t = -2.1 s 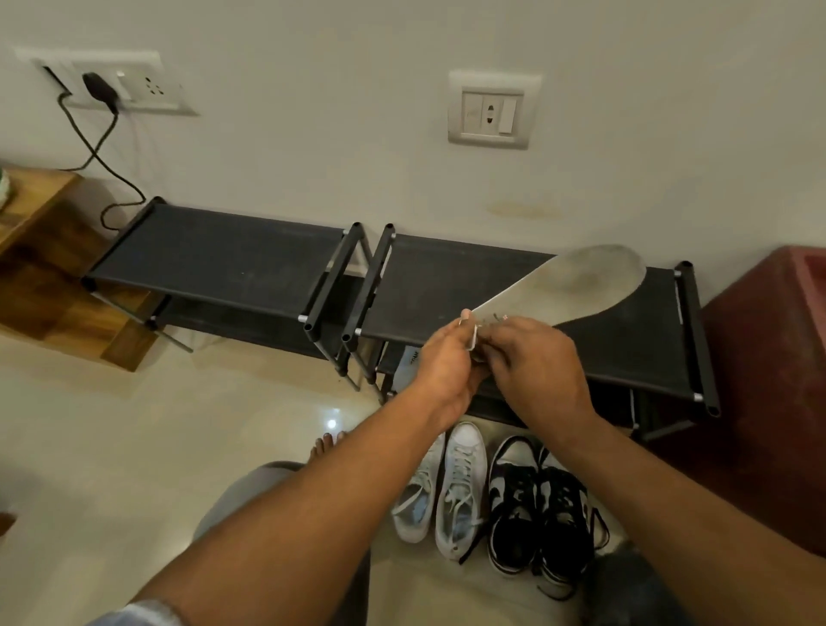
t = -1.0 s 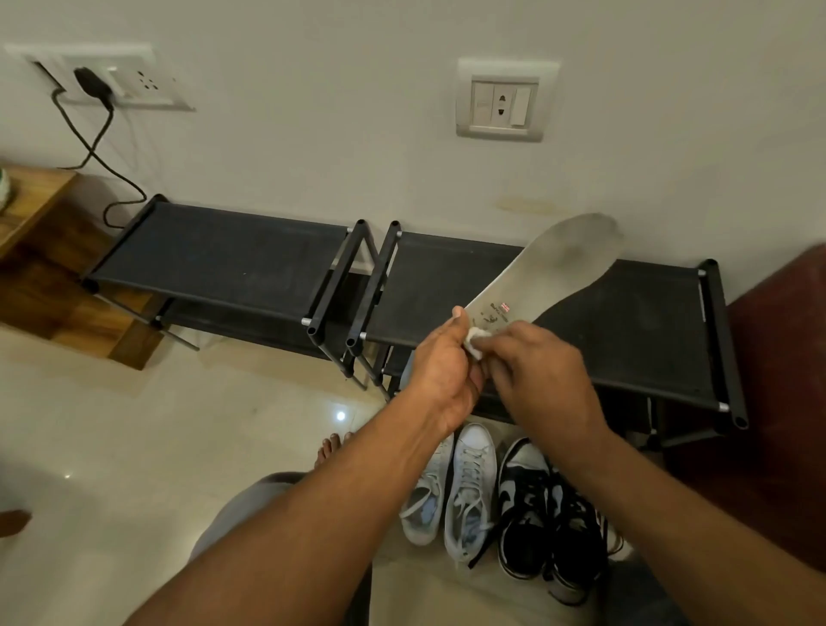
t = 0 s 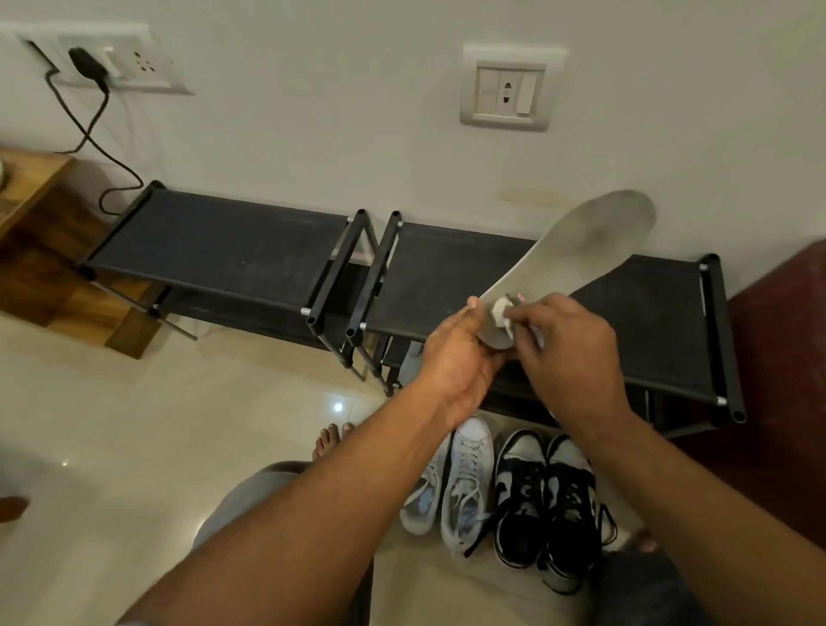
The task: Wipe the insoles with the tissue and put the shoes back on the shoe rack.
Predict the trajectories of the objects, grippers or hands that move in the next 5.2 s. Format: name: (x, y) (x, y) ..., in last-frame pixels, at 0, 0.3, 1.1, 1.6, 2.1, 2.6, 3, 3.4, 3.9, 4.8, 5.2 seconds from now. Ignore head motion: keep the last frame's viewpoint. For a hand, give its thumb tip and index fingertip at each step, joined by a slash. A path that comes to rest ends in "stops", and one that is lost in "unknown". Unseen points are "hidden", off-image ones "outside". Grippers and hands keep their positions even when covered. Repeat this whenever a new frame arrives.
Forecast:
grey insole with printed logo: (560, 263) (548, 279) (557, 282) (547, 282) (555, 284) (546, 292) (584, 292) (539, 290) (537, 278) (547, 263) (534, 278)
crumpled white tissue: (503, 312) (490, 319) (490, 310) (491, 307) (482, 308) (478, 308) (533, 291) (486, 308) (496, 307) (497, 308) (512, 303)
left hand: (469, 302)/(496, 310) (473, 307)/(500, 315) (477, 308)/(506, 319) (499, 341)/(522, 319) (501, 340)/(521, 327) (502, 348)/(522, 338) (503, 354)/(534, 327) (499, 338)/(522, 319) (492, 331)/(509, 301) (493, 334)/(504, 299) (492, 331)/(498, 310)
right hand: (513, 323)/(507, 311) (501, 335)/(493, 321) (498, 334)/(490, 322) (508, 325)/(502, 310) (505, 331)/(496, 313) (508, 331)/(496, 313) (549, 303)/(542, 286) (500, 334)/(489, 318) (509, 329)/(503, 311) (513, 331)/(506, 314) (534, 314)/(527, 295)

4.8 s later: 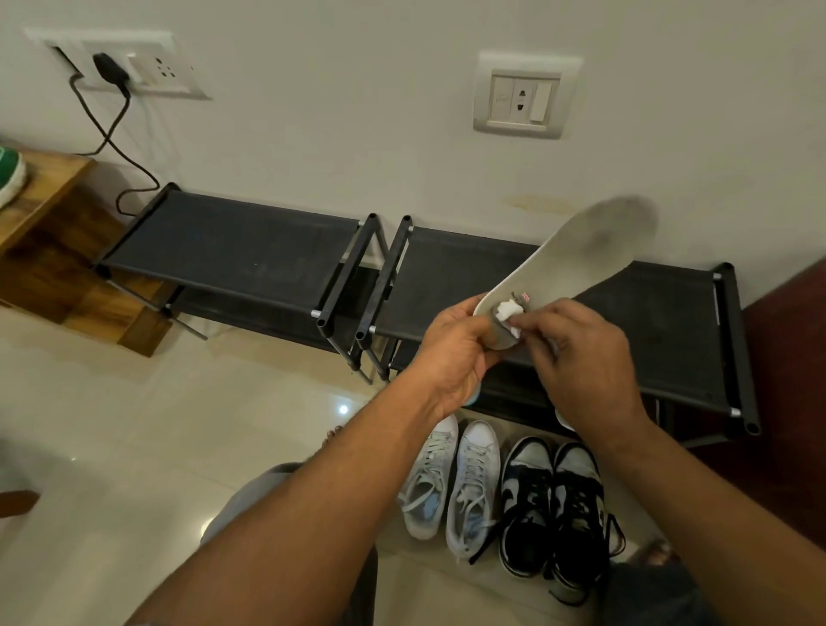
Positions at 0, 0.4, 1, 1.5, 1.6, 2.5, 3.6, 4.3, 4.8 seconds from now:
grey insole with printed logo: (560, 268) (546, 284) (539, 286) (535, 300) (543, 288) (545, 288) (563, 293) (562, 316) (564, 311)
crumpled white tissue: (508, 312) (524, 308) (507, 324) (547, 307) (507, 326) (524, 319) (518, 321) (562, 299) (539, 306)
left hand: (505, 339)/(516, 303) (503, 335)/(509, 314) (491, 348)/(509, 311) (495, 352)/(515, 317) (493, 353)/(517, 317) (495, 350)/(509, 316) (502, 360)/(532, 321) (509, 363)/(542, 316) (508, 364)/(540, 318)
right hand: (525, 336)/(517, 319) (546, 319)/(539, 300) (533, 338)/(519, 321) (561, 316)/(555, 302) (526, 341)/(518, 326) (544, 333)/(535, 317) (536, 334)/(529, 319) (576, 309)/(570, 294) (559, 315)/(552, 303)

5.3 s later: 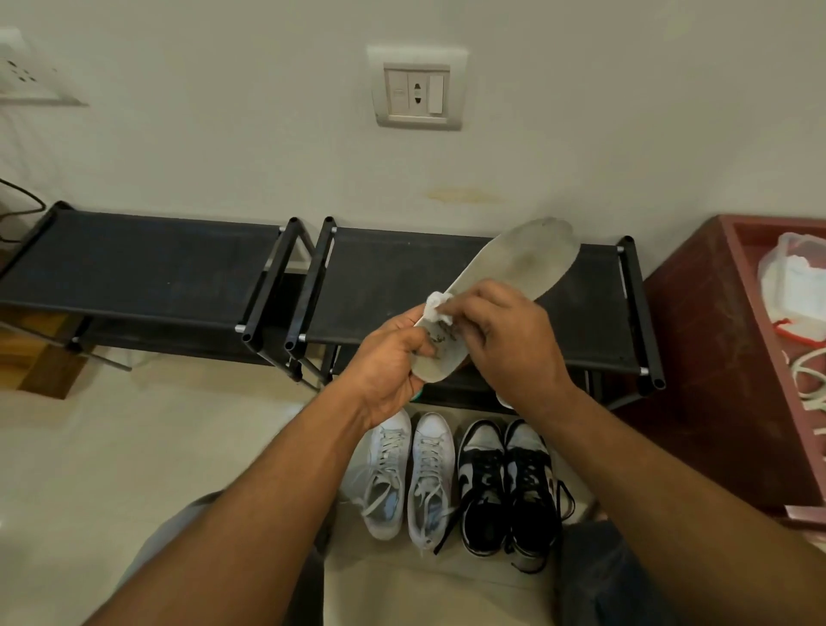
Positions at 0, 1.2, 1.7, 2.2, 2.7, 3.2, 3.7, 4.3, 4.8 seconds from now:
grey insole with printed logo: (485, 287) (457, 294) (463, 321) (464, 323) (456, 342) (454, 347) (452, 347) (449, 343) (434, 319)
crumpled white tissue: (438, 307) (415, 325) (450, 297) (448, 300) (447, 310) (427, 328) (415, 338) (431, 334) (423, 329)
left hand: (431, 355)/(459, 310) (447, 351)/(446, 324) (452, 361)/(459, 313) (453, 350)/(456, 318) (451, 348)/(457, 314) (447, 354)/(460, 321) (444, 371)/(458, 319) (444, 373)/(454, 308) (434, 355)/(442, 299)
right hand: (459, 316)/(448, 307) (438, 336)/(424, 310) (470, 309)/(457, 289) (470, 309)/(463, 296) (467, 316)/(458, 305) (447, 342)/(434, 328) (433, 358)/(417, 350) (452, 338)/(439, 326) (446, 340)/(435, 329)

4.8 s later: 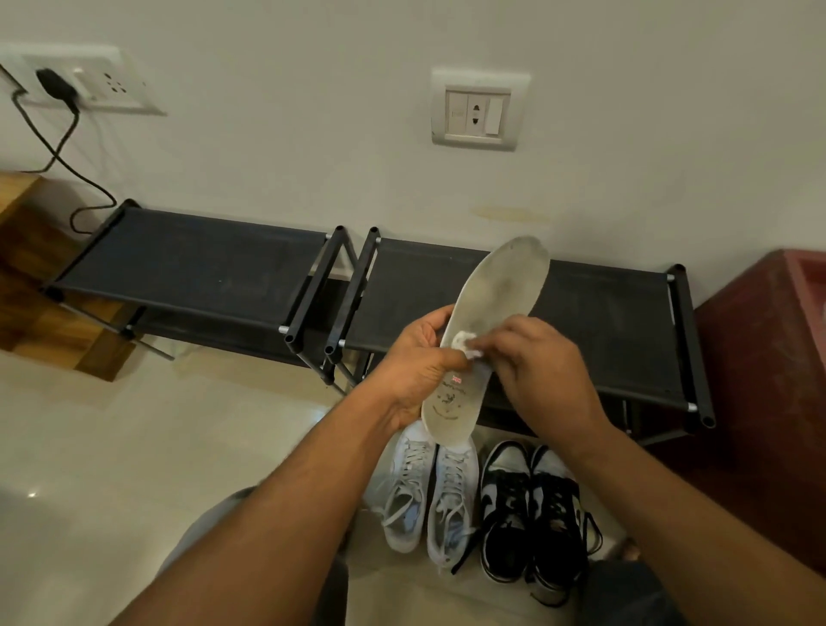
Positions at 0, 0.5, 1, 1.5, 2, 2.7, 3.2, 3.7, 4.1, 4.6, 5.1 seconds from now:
grey insole with printed logo: (478, 336) (470, 350) (473, 366) (474, 373) (476, 378) (480, 385) (480, 385) (480, 382) (480, 384) stops
crumpled white tissue: (466, 345) (475, 336) (503, 318) (476, 334) (466, 338) (518, 307) (503, 323) (501, 320) (499, 311) (468, 340) (499, 311)
left hand: (475, 372)/(486, 317) (477, 371)/(490, 328) (485, 354)/(492, 333) (487, 364)/(497, 341) (488, 370)/(501, 347) (493, 372)/(505, 335) (497, 374)/(508, 336) (496, 371)/(505, 334) (495, 372)/(504, 335) (493, 381)/(508, 310) (494, 377)/(507, 322)
right hand: (488, 358)/(478, 346) (500, 347)/(489, 334) (518, 326)/(509, 310) (496, 347)/(487, 332) (488, 354)/(475, 340) (532, 317)/(523, 302) (511, 316)/(506, 302) (530, 318)/(518, 303) (519, 320)/(519, 307) (489, 355)/(475, 340) (523, 324)/(510, 309)

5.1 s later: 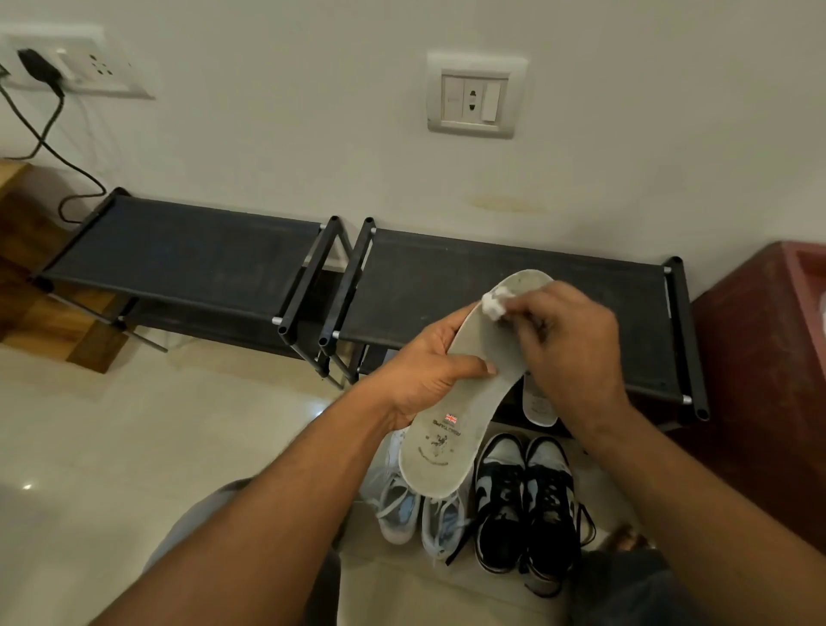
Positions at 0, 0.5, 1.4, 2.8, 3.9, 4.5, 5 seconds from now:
grey insole with printed logo: (474, 382) (478, 387) (470, 408) (461, 406) (453, 394) (447, 393) (463, 399)
crumpled white tissue: (496, 303) (531, 287) (475, 325) (493, 316) (478, 335) (457, 368) (489, 329)
left hand: (490, 370)/(504, 314) (494, 376)/(506, 313) (484, 357)/(498, 318) (485, 360)/(498, 306) (464, 320)/(477, 313) (455, 320)/(468, 311) (467, 326)/(481, 314)
right hand: (520, 316)/(507, 302) (552, 301)/(539, 290) (509, 331)/(490, 313) (520, 319)/(505, 311) (498, 337)/(492, 329) (475, 372)/(467, 364) (511, 334)/(503, 325)

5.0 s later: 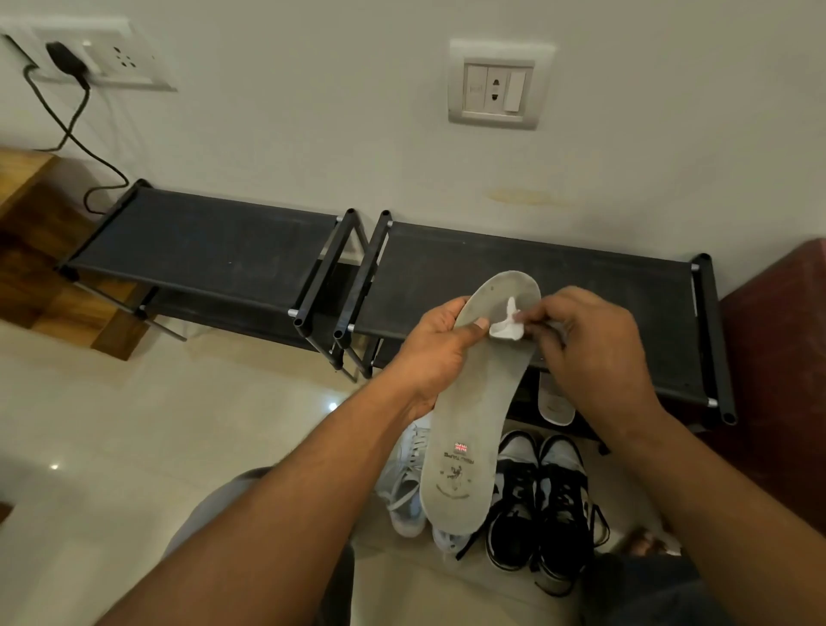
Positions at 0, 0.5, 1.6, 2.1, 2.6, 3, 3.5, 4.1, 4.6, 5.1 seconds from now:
grey insole with printed logo: (479, 395) (471, 396) (489, 414) (490, 421) (492, 418) (492, 411) (504, 395) (491, 396) (486, 393) (506, 401)
crumpled white tissue: (507, 324) (479, 374) (531, 300) (527, 300) (511, 304) (499, 320) (535, 291) (518, 296) (502, 312) (536, 289)
left hand: (484, 321)/(499, 309) (480, 322)/(495, 312) (504, 344)/(523, 320) (499, 350)/(518, 326) (500, 342)/(517, 317) (482, 327)/(513, 301) (503, 344)/(512, 308) (502, 347)/(524, 310) (499, 344)/(520, 310) (505, 355)/(531, 313)
right hand: (530, 329)/(522, 321) (494, 376)/(488, 367) (550, 302)/(539, 270) (549, 302)/(527, 284) (534, 310)/(523, 284) (520, 319)/(508, 302) (547, 297)/(549, 279) (535, 315)/(527, 300) (511, 319)/(509, 288) (544, 297)/(544, 291)

